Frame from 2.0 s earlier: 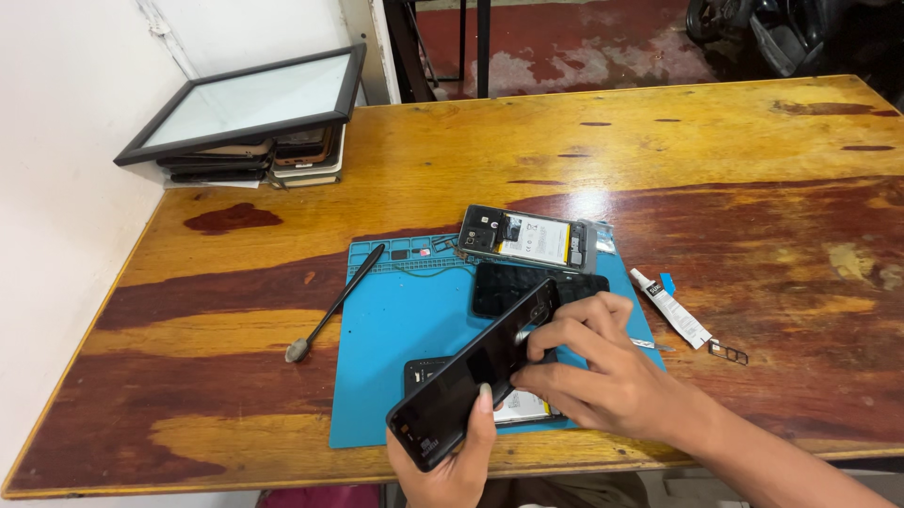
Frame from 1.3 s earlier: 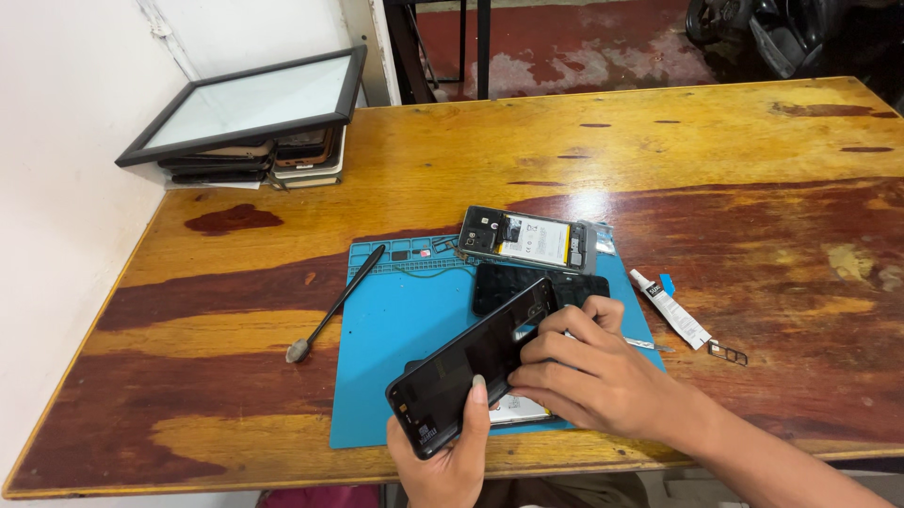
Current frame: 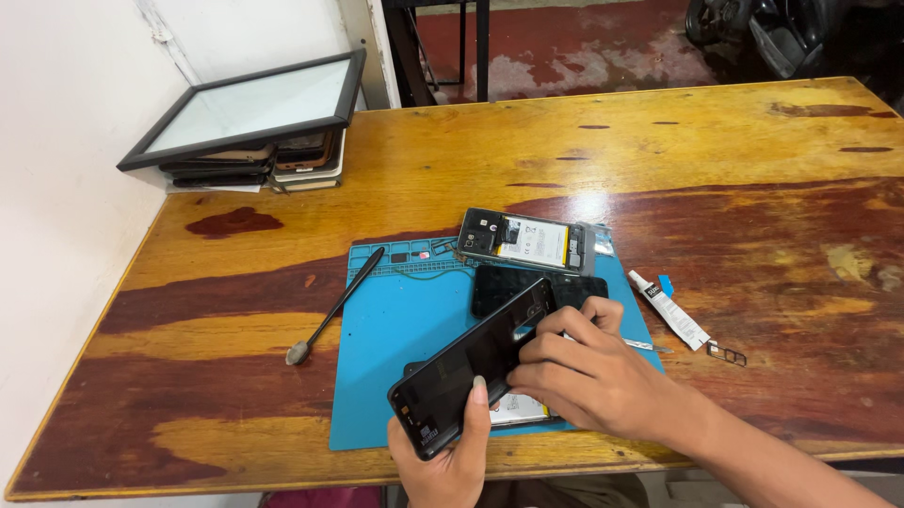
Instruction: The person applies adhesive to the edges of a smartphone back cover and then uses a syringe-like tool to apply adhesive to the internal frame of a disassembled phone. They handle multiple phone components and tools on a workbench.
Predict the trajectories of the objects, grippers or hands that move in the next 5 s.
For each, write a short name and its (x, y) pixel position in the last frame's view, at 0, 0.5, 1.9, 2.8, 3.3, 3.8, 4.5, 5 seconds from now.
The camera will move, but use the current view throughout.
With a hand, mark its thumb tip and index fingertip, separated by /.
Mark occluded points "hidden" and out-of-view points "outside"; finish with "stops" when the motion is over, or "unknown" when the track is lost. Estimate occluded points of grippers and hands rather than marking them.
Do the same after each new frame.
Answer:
black phone back cover: (472, 367) (472, 368) (465, 367) (465, 365) (478, 374) (478, 372) (327, 372) (313, 381)
left hand: (483, 391)/(474, 384) (483, 391)/(472, 382) (471, 390)/(453, 373) (465, 387)/(459, 382) (477, 393)/(486, 390) (481, 392)/(485, 387) (339, 398)/(243, 376) (357, 395)/(246, 380)
right hand: (522, 394)/(517, 378) (524, 394)/(517, 383) (516, 398)/(519, 366) (534, 370)/(532, 360) (528, 376)/(525, 367) (537, 381)/(521, 376) (526, 376)/(524, 364) (528, 362)/(524, 345)

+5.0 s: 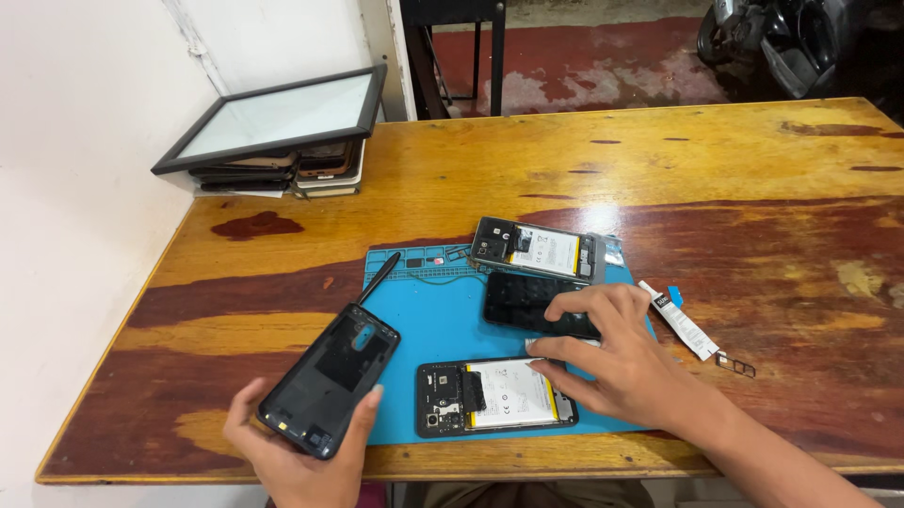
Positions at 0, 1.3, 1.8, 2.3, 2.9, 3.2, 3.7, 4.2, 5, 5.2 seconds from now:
black phone back cover: (329, 381) (373, 362) (369, 361) stops
left hand: (371, 397)/(265, 378) (412, 381)/(342, 352) (394, 385)/(382, 368) (397, 396)/(394, 382) (400, 392)/(396, 380) (399, 390)/(395, 378) (390, 365)/(373, 337) (399, 370)/(386, 348) (456, 379)/(445, 358) (457, 381)/(446, 359)
right hand: (539, 369)/(535, 351) (496, 311)/(492, 293) (480, 294)/(483, 289) (467, 352)/(469, 348) (464, 363)/(463, 360) (467, 363)/(464, 361) (457, 348)/(456, 344) (446, 369)/(447, 361) (547, 306)/(545, 260) (550, 333)/(546, 306)

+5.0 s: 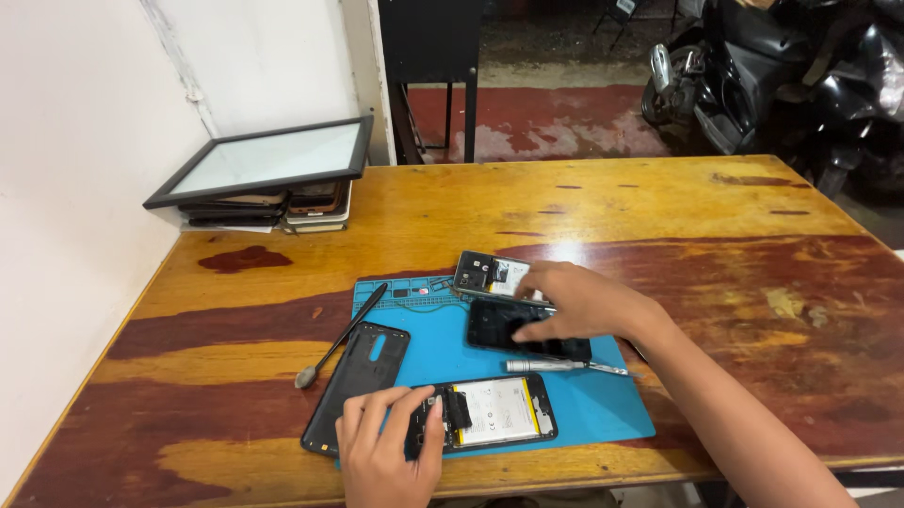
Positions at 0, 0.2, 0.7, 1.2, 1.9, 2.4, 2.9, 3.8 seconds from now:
silver precision screwdriver: (549, 365) (549, 365) (521, 365) (522, 359) (517, 365) (505, 338) (490, 360) (493, 358)
left hand: (437, 410)/(427, 389) (439, 411)/(428, 390) (441, 393)/(431, 369) (451, 360)/(438, 360) (411, 364)/(404, 375) (396, 379)/(415, 402) stops
right hand: (521, 338)/(518, 296) (525, 362)/(520, 337) (534, 371)/(522, 356) (520, 371)/(513, 359) (507, 381)/(506, 359) (503, 340)/(492, 314) (496, 367)/(491, 336) (492, 368)/(487, 339)

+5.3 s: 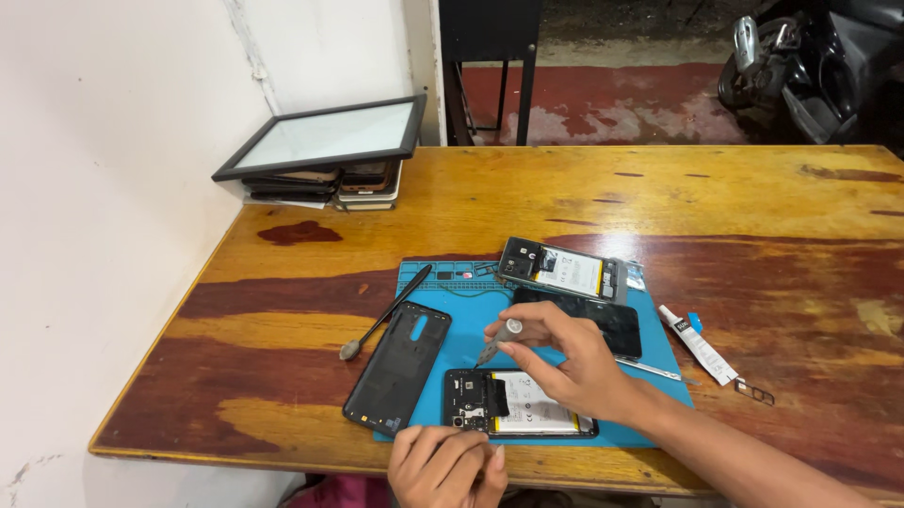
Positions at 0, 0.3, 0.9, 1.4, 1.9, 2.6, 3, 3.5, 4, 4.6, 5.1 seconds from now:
silver precision screwdriver: (496, 343) (495, 341) (477, 342) (472, 339) (472, 340) (477, 345) (482, 341) (496, 390) (498, 344) (486, 342) (475, 352)
left hand: (500, 446)/(485, 454) (496, 437)/(483, 448) (483, 440)/(476, 450) (477, 441)/(473, 448) (474, 442)/(472, 448) (532, 448)/(500, 415) (523, 491)/(508, 472) (489, 474)/(481, 462) (489, 470)/(483, 463) (493, 471)/(484, 462) (449, 377)/(457, 379)
right hand: (509, 352)/(504, 318) (506, 347)/(497, 304) (487, 353)/(462, 313) (473, 355)/(453, 304) (474, 354)/(451, 306) (485, 356)/(461, 312) (477, 358)/(468, 309) (499, 402)/(476, 360) (504, 357)/(493, 312) (481, 359)/(474, 314) (471, 349)/(456, 321)

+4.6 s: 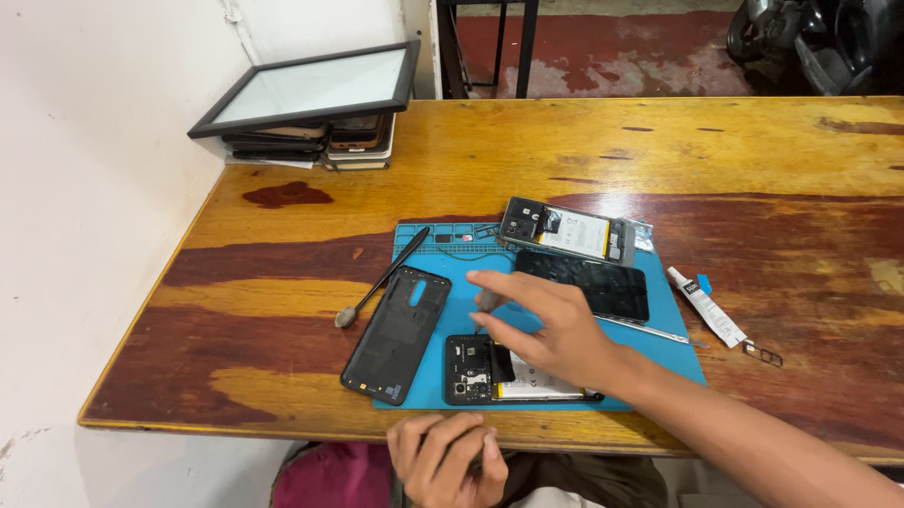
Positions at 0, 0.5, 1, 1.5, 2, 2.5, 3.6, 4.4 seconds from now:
silver precision screwdriver: (486, 305) (475, 316) (482, 310) (496, 304) (504, 321) (502, 325) (485, 333) (491, 348)
left hand: (493, 433)/(484, 424) (447, 341)/(457, 343) (418, 363)/(431, 393) (445, 369)/(445, 363) (479, 370)/(468, 355) (478, 372)/(473, 359) (476, 371)/(469, 353) (428, 418)/(453, 406)
right hand: (480, 323)/(473, 276) (471, 313)/(455, 284) (480, 312)/(476, 293) (500, 295)/(496, 276) (512, 306)/(505, 288) (509, 313)/(502, 291) (484, 346)/(471, 300) (490, 361)/(467, 324)

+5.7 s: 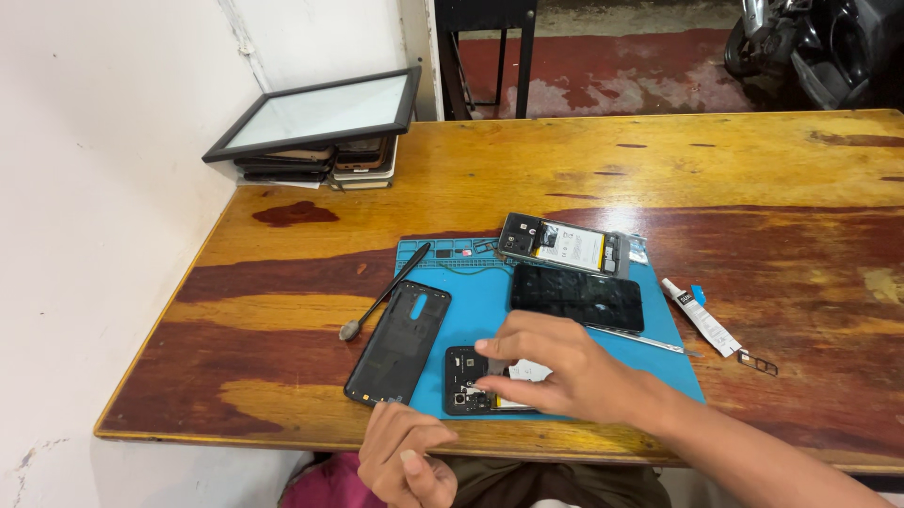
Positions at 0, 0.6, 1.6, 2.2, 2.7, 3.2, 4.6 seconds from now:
silver precision screwdriver: (493, 370) (480, 381) (585, 274) (613, 259) (589, 281) (606, 278) (415, 350)
phone with glossy black screen: (576, 298) (576, 298) (570, 296) (576, 265) (565, 282) (570, 277) (388, 265)
left hand: (410, 445)/(448, 431) (436, 396)/(446, 408) (435, 395)/(446, 410) (442, 398)/(451, 414) (443, 398)/(450, 407) (442, 396)/(449, 412) (356, 252)/(367, 242)
right hand: (485, 391)/(481, 351) (485, 403)/(456, 366) (577, 334)/(571, 264) (593, 278)/(590, 264) (588, 310)/(582, 279) (613, 296)/(589, 278) (407, 335)/(412, 302)

